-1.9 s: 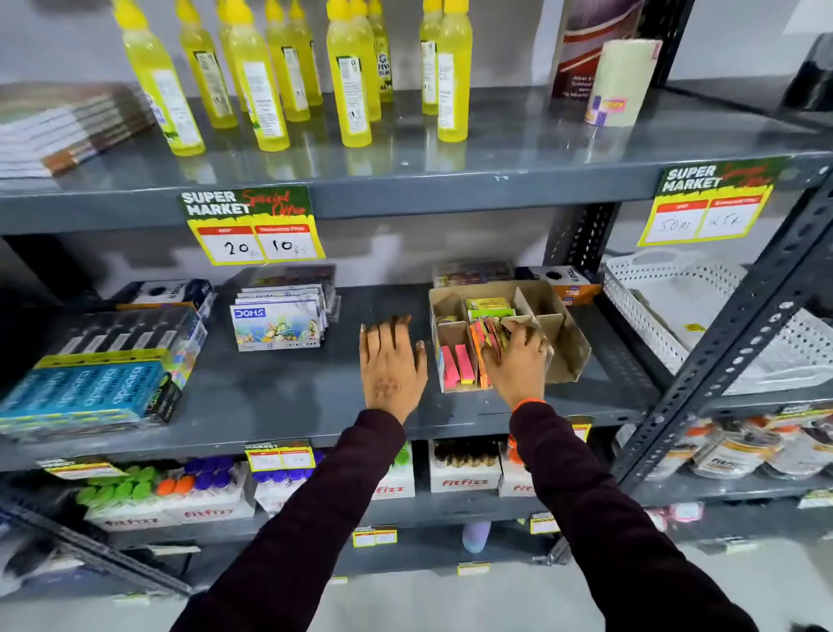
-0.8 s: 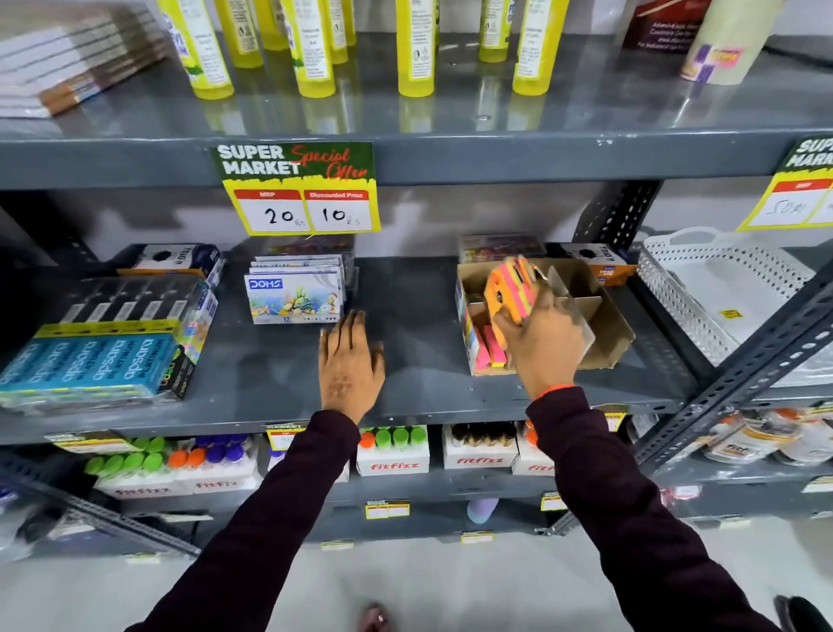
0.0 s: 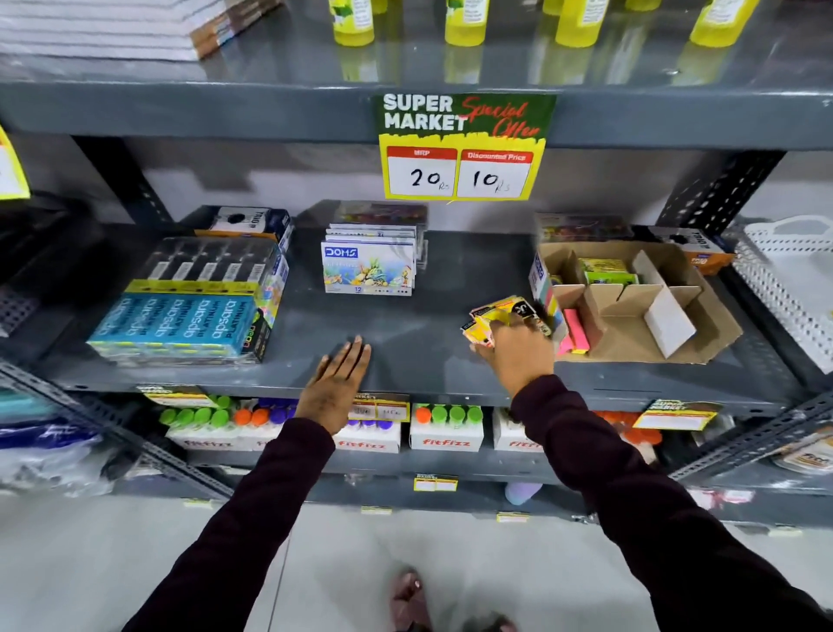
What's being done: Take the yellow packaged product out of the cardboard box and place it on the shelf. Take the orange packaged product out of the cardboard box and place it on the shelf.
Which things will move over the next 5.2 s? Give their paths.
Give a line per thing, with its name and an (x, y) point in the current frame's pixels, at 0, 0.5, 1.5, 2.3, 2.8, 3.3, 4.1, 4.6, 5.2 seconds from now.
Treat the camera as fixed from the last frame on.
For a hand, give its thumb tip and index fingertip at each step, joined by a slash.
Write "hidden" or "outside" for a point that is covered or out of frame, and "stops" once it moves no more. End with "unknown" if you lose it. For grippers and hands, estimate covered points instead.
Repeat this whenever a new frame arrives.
bunch of colourful sticky note packs: (500, 321) (501, 330) (455, 323) stops
pink sticky note pack: hidden hidden hidden (493, 311) (492, 311) (456, 276) (450, 293) stops
yellow sticky note pack: hidden hidden hidden hidden hidden hidden (485, 325) (460, 316) (403, 312)
left hand: (332, 393)/(365, 339) (327, 389)/(350, 335) stops
right hand: (482, 335)/(499, 330) (505, 327)/(530, 306) (486, 322)/(514, 296) (439, 382)/(420, 360) (489, 328)/(522, 305) (472, 274)/(471, 265) (491, 345)/(510, 326) (483, 313)/(479, 304) (426, 326)/(397, 304)

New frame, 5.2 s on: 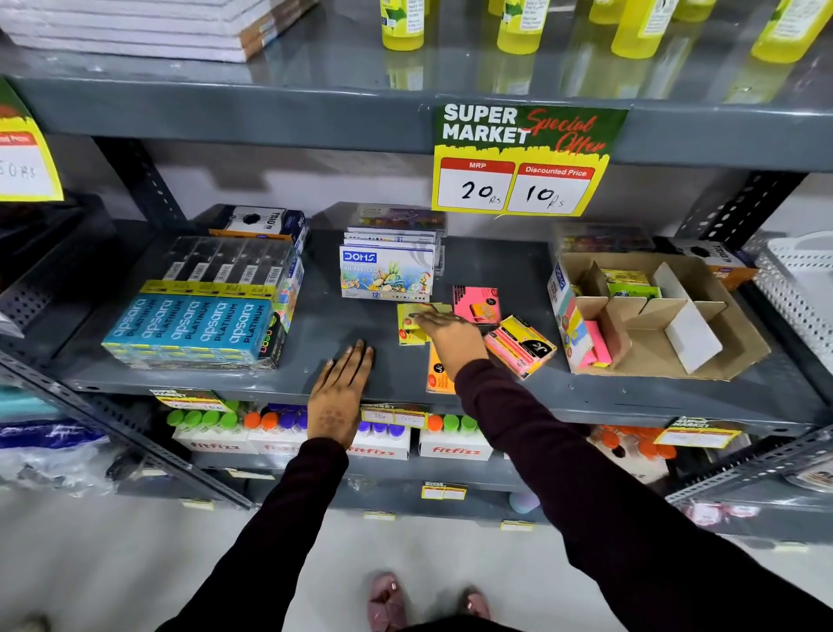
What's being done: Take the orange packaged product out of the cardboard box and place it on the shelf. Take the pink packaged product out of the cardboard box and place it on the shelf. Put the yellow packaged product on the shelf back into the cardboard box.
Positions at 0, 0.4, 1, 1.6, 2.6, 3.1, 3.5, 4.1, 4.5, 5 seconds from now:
bunch of colourful sticky note packs: (519, 347) (519, 347) (505, 327) hidden hidden hidden hidden hidden hidden hidden
orange sticky note pack: (440, 371) (440, 371) (440, 371) (440, 371) (440, 371) (454, 368) (460, 372) (455, 381) (515, 331) (654, 332)
orange sticky note pack: hidden hidden hidden (535, 339) (462, 340) hidden hidden hidden hidden hidden
right hand: (447, 334)/(416, 311) (471, 327)/(470, 307) (505, 308)/(518, 296) (474, 309)/(475, 301) (473, 349)/(468, 338) (450, 395)/(460, 340) (460, 394)/(483, 348) (448, 415)/(485, 372) (496, 361)/(558, 331) (630, 330)/(667, 344)

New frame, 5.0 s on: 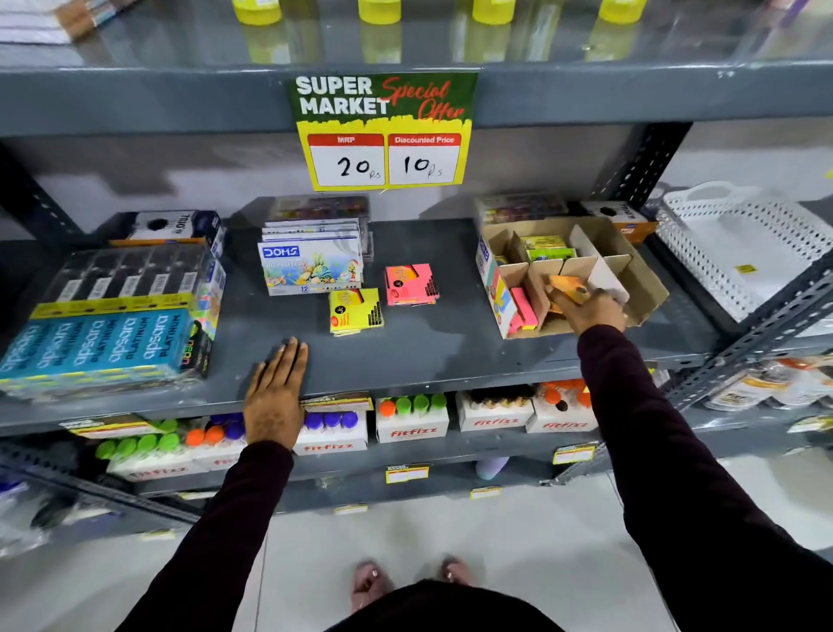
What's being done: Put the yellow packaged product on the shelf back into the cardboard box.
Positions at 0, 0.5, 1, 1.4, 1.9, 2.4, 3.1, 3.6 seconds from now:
yellow sticky note pack: (355, 310) (355, 310) (347, 308) (366, 310) (572, 283) (560, 298) (563, 303) hidden
orange sticky note pack: (568, 291) (559, 311) (559, 311) (559, 311) (559, 311) hidden hidden hidden
pink sticky note pack: (411, 284) (411, 284) (411, 284) (411, 284) (411, 284) (411, 284) (407, 281) (519, 267)
right hand: (550, 292)/(585, 301) (499, 271)/(510, 277) (323, 330)/(380, 295) (361, 340)/(407, 292) (555, 308)/(585, 287) (560, 297)/(565, 281) (384, 305)/(425, 282) (506, 292)/(558, 266)

